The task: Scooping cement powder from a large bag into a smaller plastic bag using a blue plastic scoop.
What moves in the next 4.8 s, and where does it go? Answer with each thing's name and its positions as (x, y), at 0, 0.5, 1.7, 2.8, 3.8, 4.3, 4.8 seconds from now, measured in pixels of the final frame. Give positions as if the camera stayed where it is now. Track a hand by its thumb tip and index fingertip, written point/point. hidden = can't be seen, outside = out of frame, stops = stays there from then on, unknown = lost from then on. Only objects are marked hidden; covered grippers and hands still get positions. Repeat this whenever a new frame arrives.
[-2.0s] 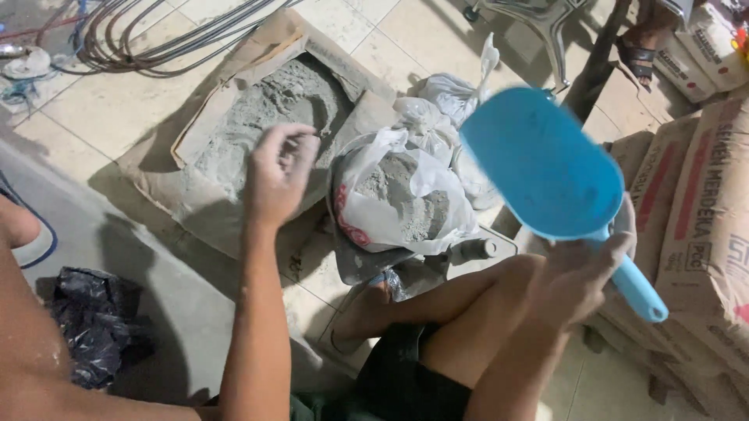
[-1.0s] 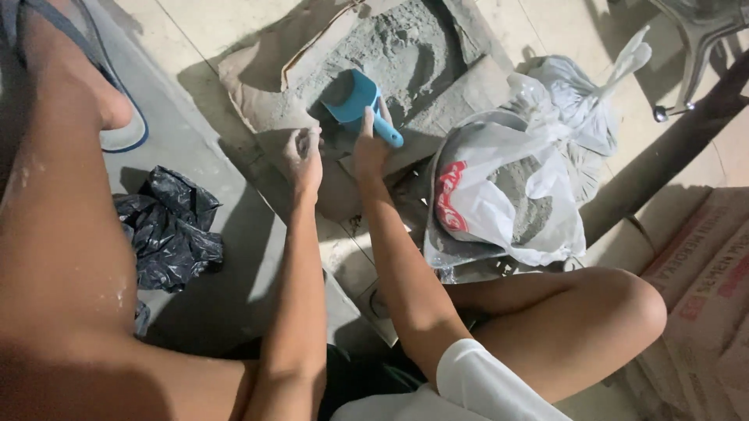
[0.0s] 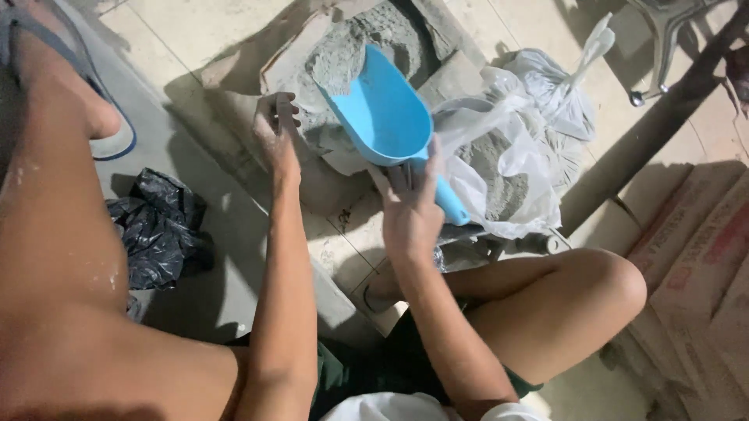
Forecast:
blue plastic scoop: (386, 117) (593, 137) (543, 198) (537, 187) (544, 199) (637, 174) (362, 90)
white plastic bag with red logo: (494, 173) (477, 177) (475, 178) (466, 175) (482, 180) (481, 171) (481, 171)
left hand: (282, 97)/(293, 95) (461, 134)/(459, 104) (496, 121)/(481, 131) (448, 158)/(448, 117) (469, 132)/(456, 143) (397, 103)/(393, 107) (282, 117)/(294, 125)
right hand: (436, 155)/(437, 137) (689, 202)/(642, 156) (611, 225)/(593, 200) (562, 206)/(554, 186) (574, 218)/(576, 187) (710, 254)/(711, 206) (391, 121)/(414, 85)

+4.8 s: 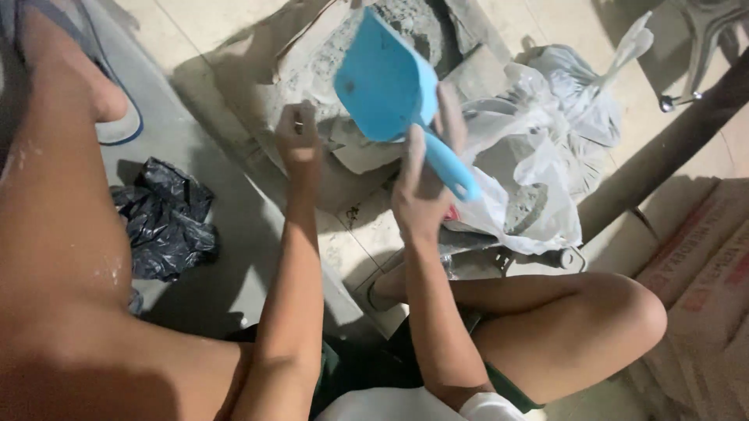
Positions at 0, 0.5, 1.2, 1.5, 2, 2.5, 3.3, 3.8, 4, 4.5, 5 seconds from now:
blue plastic scoop: (390, 89) (365, 98) (339, 95) (348, 110) (403, 112) (569, 118) (571, 220) (544, 223) (561, 236) (598, 234) (639, 241)
white plastic bag with red logo: (515, 187) (515, 187) (515, 187) (515, 187) (515, 187) (515, 187) (515, 188) (540, 191) (537, 192) (544, 192) (548, 195)
left hand: (300, 104)/(311, 113) (314, 113)/(324, 122) (304, 108)/(310, 118) (285, 97)/(286, 112) (273, 75)/(293, 84) (410, 75)/(418, 74) (527, 140)/(513, 144) (534, 140)/(525, 144) (530, 139)/(524, 144) (529, 142)/(524, 146) (508, 141)/(515, 130)
right hand: (417, 126)/(447, 89) (375, 99)/(387, 80) (363, 92)/(370, 99) (370, 102)/(374, 120) (439, 150)/(449, 127) (665, 191)/(628, 134) (646, 262)/(636, 232) (537, 251)/(548, 215) (559, 268)/(565, 232) (594, 276)/(605, 240) (692, 292)/(709, 251)

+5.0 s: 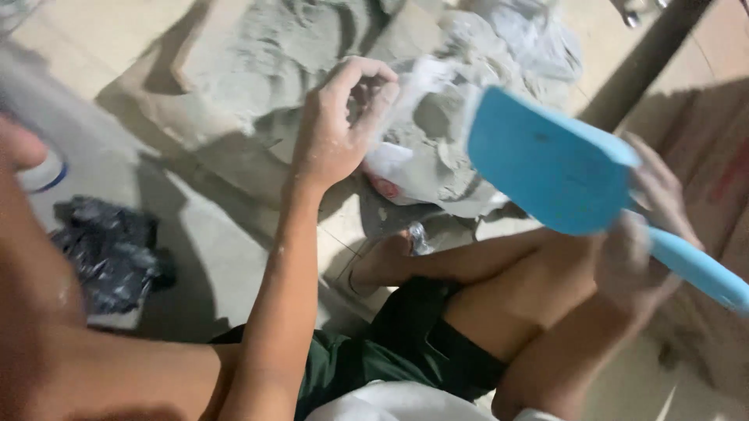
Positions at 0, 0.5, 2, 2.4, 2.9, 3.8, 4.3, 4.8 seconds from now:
blue plastic scoop: (562, 167) (310, 63) (278, 95) (362, 69) (557, 100) (524, 153) (591, 143) (264, 23)
white plastic bag with red logo: (427, 140) (355, 155) (355, 155) (355, 155) (439, 145) (451, 139) (432, 125) (432, 125)
left hand: (388, 91)/(391, 78) (220, 105)/(229, 106) (187, 101)/(199, 96) (180, 49)/(199, 42) (401, 105)/(394, 62) (427, 84)/(423, 84) (357, 66)/(361, 57) (195, 99)/(205, 94)
right hand: (622, 209)/(632, 161) (351, 81)/(369, 22) (320, 115)/(325, 92) (444, 128)/(421, 82) (665, 155)/(607, 101) (512, 194)/(524, 162) (659, 210)/(682, 164) (290, 35)/outside

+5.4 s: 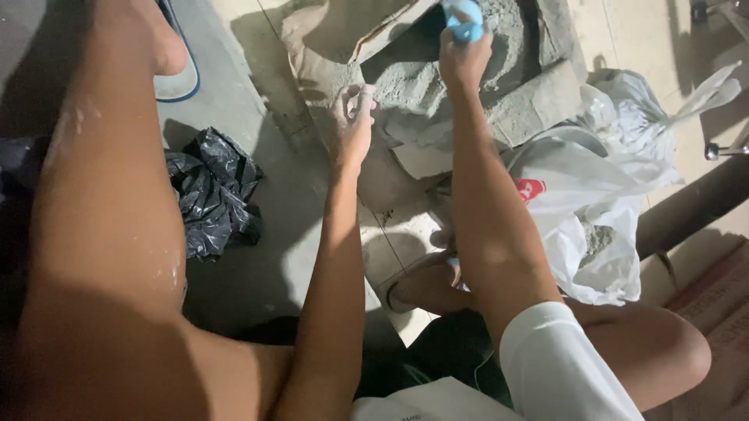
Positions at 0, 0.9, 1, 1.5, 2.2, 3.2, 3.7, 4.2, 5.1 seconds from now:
blue plastic scoop: (463, 19) (429, 118) (432, 121) (463, 115) (699, 184) (667, 283) (675, 288) (662, 295) (679, 281)
white plastic bag with red logo: (579, 210) (579, 210) (579, 210) (579, 210) (579, 210) (565, 229) (572, 228) (563, 218) (571, 224)
left hand: (367, 91)/(368, 89) (355, 83)/(354, 85) (355, 83)/(352, 83) (360, 85)/(367, 80) (497, 103)/(498, 98) (624, 196)/(629, 196) (636, 212)/(656, 189) (635, 176)/(626, 173) (641, 197)/(639, 185)
right hand: (453, 34)/(456, 9) (451, 116)/(460, 105) (455, 125)/(465, 114) (502, 158)/(496, 133) outside/(720, 201) outside/(722, 298) (687, 339)/(704, 311) (666, 343)/(672, 318) (661, 329)/(679, 304)

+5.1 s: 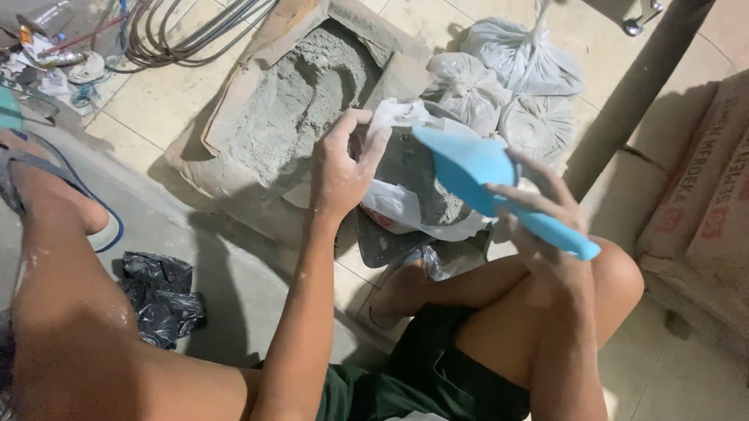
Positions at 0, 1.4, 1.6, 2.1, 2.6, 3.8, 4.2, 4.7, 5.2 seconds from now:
blue plastic scoop: (477, 173) (561, 141) (448, 77) (305, 122) (284, 139) (317, 125) (403, 99) (556, 140) (491, 165)
white plastic bag with red logo: (421, 173) (428, 174) (428, 174) (428, 174) (428, 174) (428, 174) (428, 174) (445, 170) (446, 156)
left hand: (384, 133)/(377, 126) (295, 135)/(299, 127) (229, 137)/(234, 135) (228, 165)/(232, 168) (241, 170)/(243, 172) (245, 143)/(244, 138) (256, 125)/(268, 121) (406, 141)/(400, 112) (415, 97)/(415, 100)
right hand: (498, 221)/(487, 192) (664, 219)/(662, 172) (500, 196)/(504, 148) (297, 119)/(324, 103) (296, 137)/(302, 125) (382, 161)/(378, 132) (510, 164)/(476, 118) (690, 185)/(631, 147) (514, 202)/(513, 161)

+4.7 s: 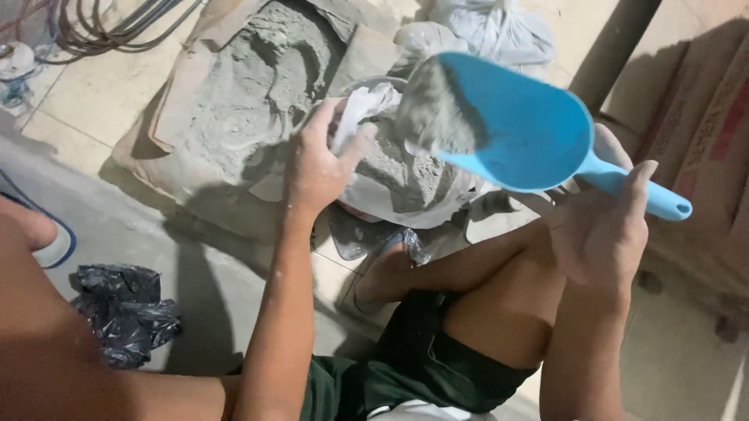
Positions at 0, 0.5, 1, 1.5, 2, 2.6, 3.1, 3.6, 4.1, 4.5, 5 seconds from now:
blue plastic scoop: (515, 126) (448, 158) (434, 175) (305, 110) (255, 30) (222, 104) (237, 126) (226, 122) (239, 118) (431, 109) (431, 149)
white plastic bag with red logo: (407, 161) (405, 148) (375, 159) (320, 156) (320, 156) (320, 156) (320, 156) (320, 156) (320, 156) (349, 156) (365, 139)
left hand: (359, 135)/(349, 104) (360, 89)/(362, 91) (319, 113)/(322, 102) (198, 170)/(197, 172) (223, 176)/(214, 173) (226, 176)/(220, 173) (218, 175)/(214, 170) (208, 166)/(206, 162) (216, 135)/(218, 131) (290, 120)/(289, 107) (325, 120)/(315, 125)
right hand: (650, 170)/(592, 129) (474, 195)/(470, 153) (448, 218)/(427, 184) (317, 147)/(342, 85) (235, 30)/(253, 25) (222, 111)/(209, 84) (242, 128)/(255, 102) (251, 141)/(275, 118) (304, 150)/(315, 118) (496, 168)/(499, 112) (451, 191)/(456, 146)

